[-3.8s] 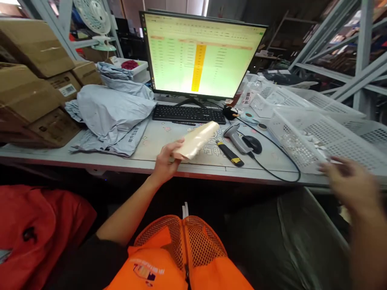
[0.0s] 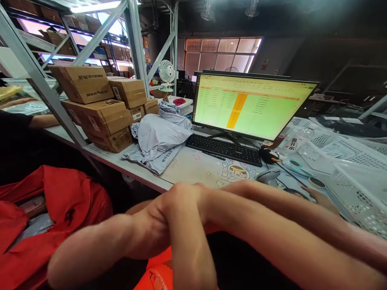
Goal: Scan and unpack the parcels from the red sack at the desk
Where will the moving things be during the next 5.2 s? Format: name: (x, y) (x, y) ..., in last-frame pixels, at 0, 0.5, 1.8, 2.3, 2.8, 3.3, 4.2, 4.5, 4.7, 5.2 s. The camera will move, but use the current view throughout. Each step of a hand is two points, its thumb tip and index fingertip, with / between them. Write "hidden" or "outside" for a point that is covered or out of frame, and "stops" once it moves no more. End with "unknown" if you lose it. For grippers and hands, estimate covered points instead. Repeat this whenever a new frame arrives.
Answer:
black computer mouse: (294, 194) (301, 199) (299, 196) (297, 196) hidden hidden (302, 198) stops

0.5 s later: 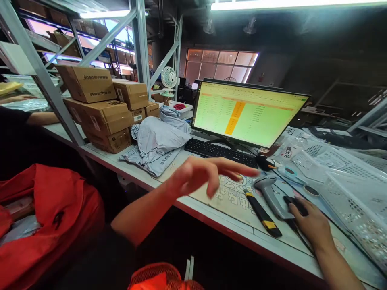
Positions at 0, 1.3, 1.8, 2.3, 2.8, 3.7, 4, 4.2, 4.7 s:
left hand: (196, 155)/(200, 173) (202, 153)/(200, 161) (202, 154)/(200, 161) unknown

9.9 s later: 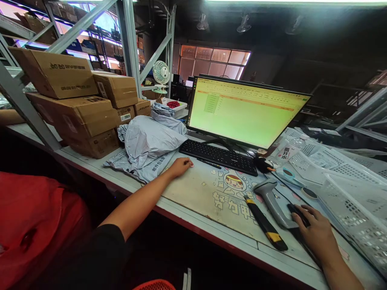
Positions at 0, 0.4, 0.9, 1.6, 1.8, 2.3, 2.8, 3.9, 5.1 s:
right hand: (294, 212)/(291, 207) (294, 212)/(292, 206) (292, 212)/(295, 205) (295, 214)/(294, 206) (296, 214)/(294, 206) (296, 215)/(294, 207) (295, 212)/(294, 205) (293, 210)/(300, 204) (290, 210)/(294, 203)

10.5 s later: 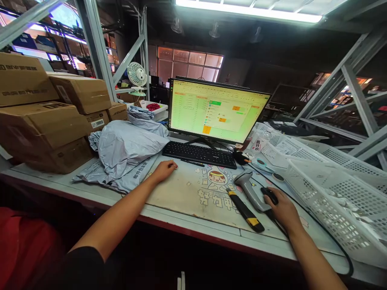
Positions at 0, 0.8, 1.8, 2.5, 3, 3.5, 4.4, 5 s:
large pale grey mailer parcel: (128, 147) (128, 147) (128, 147) (129, 144) (130, 136) (99, 137) (118, 174) (108, 177)
left hand: (176, 166)/(177, 169) (175, 166)/(177, 169) (176, 165)/(177, 169) (145, 154)/(140, 136) (119, 137)/(122, 129) (63, 141)/(69, 141) (140, 190)/(137, 176) (154, 154)/(153, 145)

